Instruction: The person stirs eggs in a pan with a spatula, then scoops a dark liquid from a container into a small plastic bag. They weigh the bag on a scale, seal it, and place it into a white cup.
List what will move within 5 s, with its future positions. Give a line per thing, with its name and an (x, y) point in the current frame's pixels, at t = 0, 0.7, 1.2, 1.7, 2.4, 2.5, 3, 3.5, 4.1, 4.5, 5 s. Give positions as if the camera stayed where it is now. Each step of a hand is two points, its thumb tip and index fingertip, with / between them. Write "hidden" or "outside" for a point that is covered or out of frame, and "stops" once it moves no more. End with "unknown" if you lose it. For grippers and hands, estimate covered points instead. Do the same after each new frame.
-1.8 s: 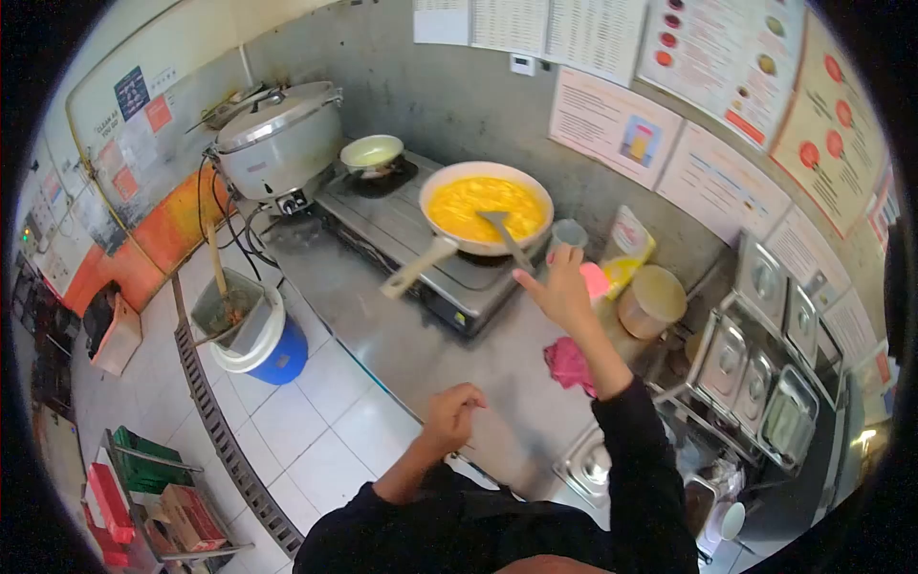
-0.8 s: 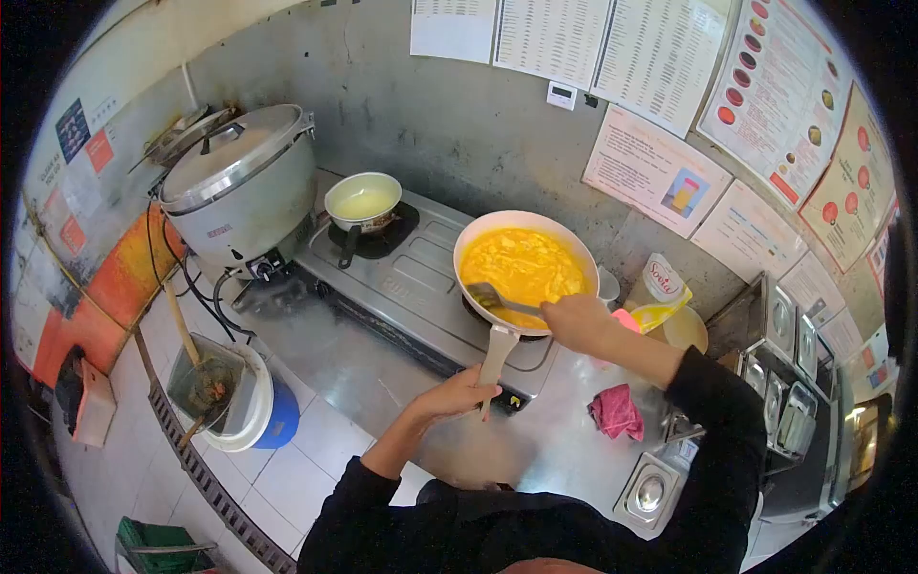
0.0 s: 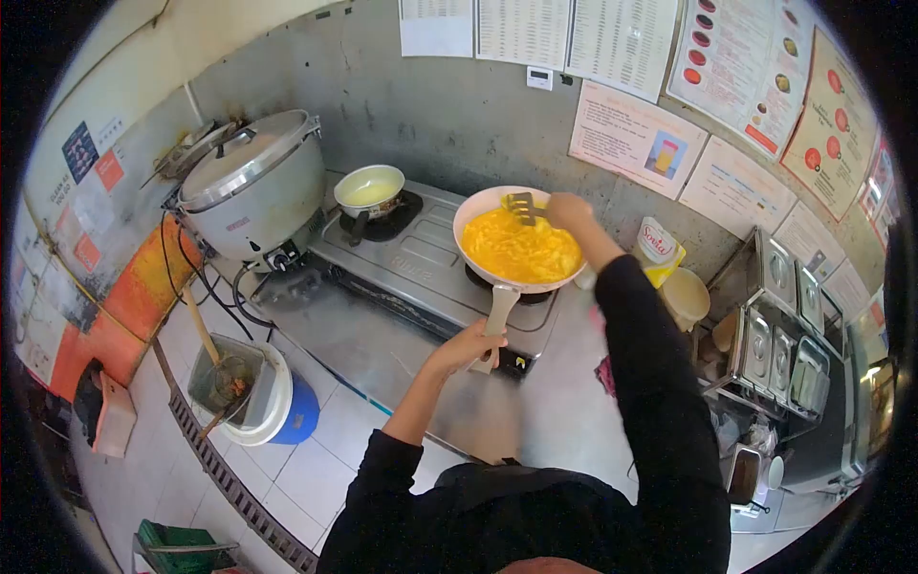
grey slotted spatula: (531, 211) (589, 237) (550, 204) (515, 210) (531, 268) (519, 264) (506, 228) (565, 249) (525, 247) (519, 220) (553, 234)
left hand: (505, 341)/(507, 332) (499, 327)/(505, 333) (489, 318)/(504, 338) stops
right hand: (548, 209)/(555, 214) (614, 239)/(614, 236) (576, 209)/(582, 212) (557, 191)/(536, 199) (584, 275)/(574, 268) (570, 273)/(563, 266) (532, 246)/(533, 244) (598, 255)/(600, 254) (556, 259)/(560, 257) (546, 231)/(550, 229) (600, 223)/(595, 223)

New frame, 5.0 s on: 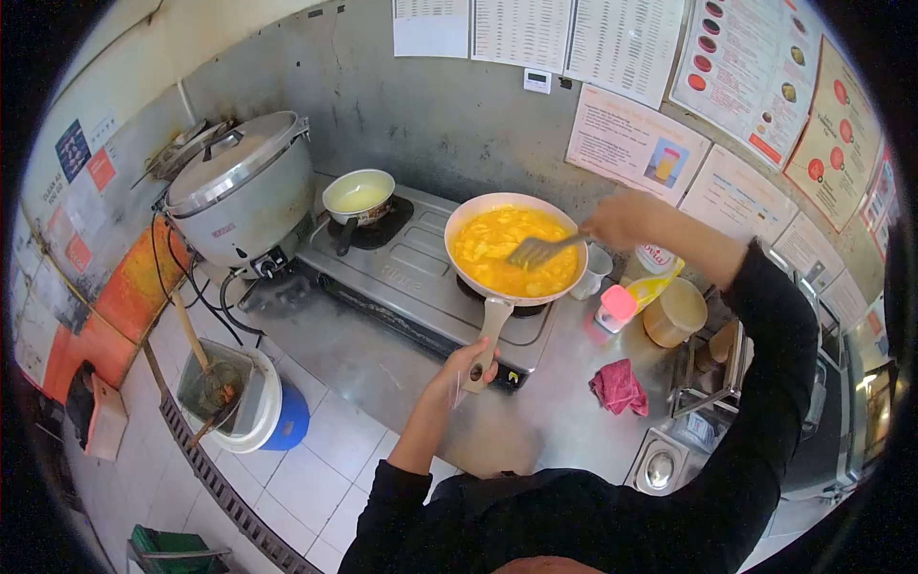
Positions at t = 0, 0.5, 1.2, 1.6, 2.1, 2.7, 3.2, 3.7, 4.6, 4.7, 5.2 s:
grey slotted spatula: (551, 248) (486, 260) (553, 223) (579, 258) (534, 210) (545, 213) (548, 262) (567, 271) stops
small clear plastic zip bag: (460, 387) (457, 383) (456, 376) (456, 383) (450, 378) (483, 386) (524, 394) (678, 497) (767, 538) stops
left hand: (485, 337)/(498, 354) (489, 339)/(495, 356) (488, 335)/(496, 351) (485, 335)/(495, 350) (484, 334)/(492, 350) (411, 361)/(424, 358) (500, 397)/(492, 391) (669, 479)/(667, 471) (761, 546)/(761, 542) (762, 547)/(760, 543) (769, 527)/(765, 527)
right hand: (600, 237)/(594, 237) (531, 273)/(521, 268) (592, 221)/(594, 218) (603, 261)/(601, 252) (561, 217)/(560, 214) (603, 223)/(585, 214) (581, 275)/(585, 253) (689, 484)/(689, 479) (766, 545)/(758, 548) stops

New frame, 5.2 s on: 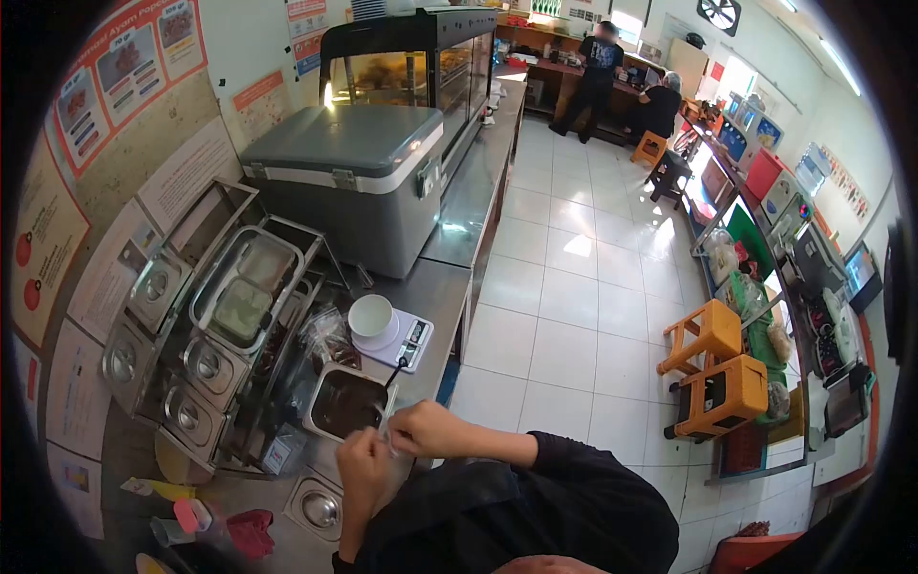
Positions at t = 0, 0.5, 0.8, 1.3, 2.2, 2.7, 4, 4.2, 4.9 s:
small clear plastic zip bag: (386, 438) (363, 423) (374, 446) (307, 465) (292, 483) (296, 420) (299, 394) (298, 396) (306, 399)
black long-handled spoon: (392, 377) (392, 377) (392, 377) (392, 377) (385, 408) (359, 364) (324, 400) (324, 400) (346, 354)
left hand: (374, 437)/(372, 446) (359, 438)/(346, 434) (393, 463)/(368, 420) (328, 469)/(293, 440) (308, 485)/(275, 463) (317, 428)/(286, 402) (321, 402)/(297, 378) stops
right hand: (395, 439)/(404, 436) (392, 441)/(401, 434) (387, 440)/(396, 436) (396, 385)/(408, 386) (405, 391)/(395, 399) (403, 342)/(393, 349) (366, 417)/(360, 412) (365, 416)/(358, 410) (390, 333)/(377, 339)

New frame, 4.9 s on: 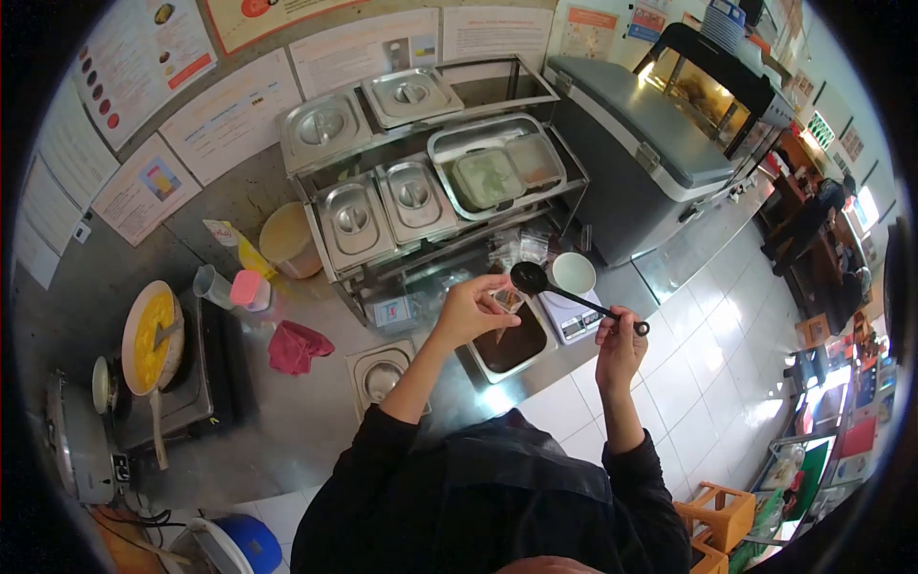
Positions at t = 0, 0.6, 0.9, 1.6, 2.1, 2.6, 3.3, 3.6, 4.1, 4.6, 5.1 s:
small clear plastic zip bag: (503, 301) (547, 261) (583, 265) (581, 274) (591, 263) (617, 246) (612, 247) (594, 251) (583, 256) hidden hidden
black long-handled spoon: (574, 297) (536, 362) stops
square steel container of dark sauce: (511, 339) (511, 339) (511, 339) (511, 339) (511, 339) (511, 339) (511, 339) (511, 339) (511, 339) (503, 330) (447, 362)
square steel lid: (382, 379) (382, 379) (382, 379) (382, 379) (382, 379) (382, 379) (382, 379) (382, 379) (382, 379) (385, 384) (369, 404)
left hand: (516, 322)/(507, 278) (554, 278)/(545, 246) (588, 280)/(578, 242) (587, 274)/(564, 240) (587, 261)/(581, 238) (613, 238)/(602, 213) (615, 237)/(607, 204) (598, 243)/(594, 207) (496, 300)/(466, 275) (399, 419)/(342, 416) (372, 443)/(350, 426)
right hand: (631, 316)/(613, 309) (583, 362)/(584, 325) (625, 363)/(626, 327) (629, 293)/(628, 275) (608, 266)/(607, 256) (629, 241)/(625, 238) (625, 237)/(624, 237) (598, 245)/(597, 242) (592, 244)/(591, 242) (543, 311)/(532, 295) (486, 351)/(477, 321)

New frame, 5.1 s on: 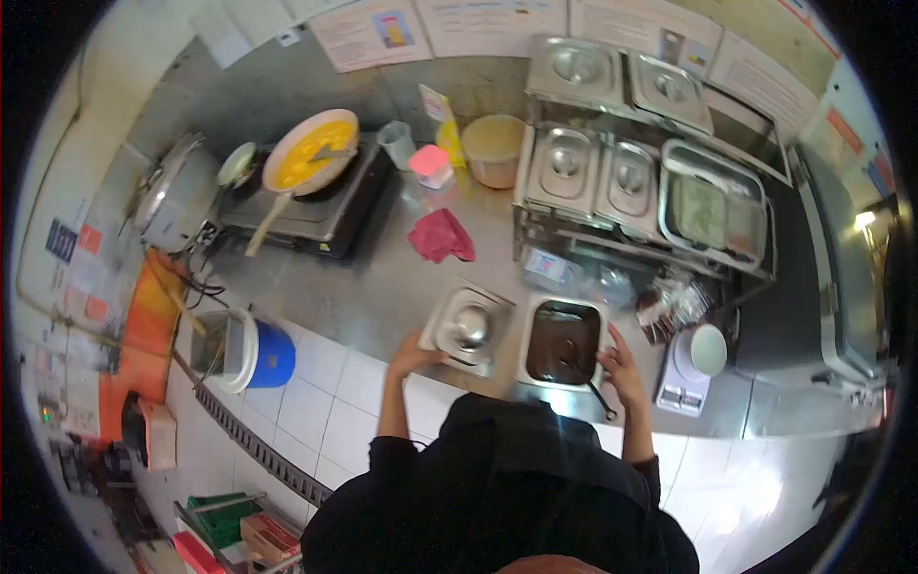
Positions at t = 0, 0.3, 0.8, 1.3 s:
square steel container of dark sauce: (562, 342) (509, 322) (483, 322) (476, 317)
square steel lid: (469, 326) (372, 292) (486, 310) (475, 305)
left hand: (446, 358)/(439, 331) (364, 313)/(351, 298) (500, 366)/(505, 339) (463, 353)/(458, 324)
right hand: (598, 358)/(610, 327) (545, 333)/(550, 312) (582, 326)/(581, 313) (435, 245)/(426, 226)

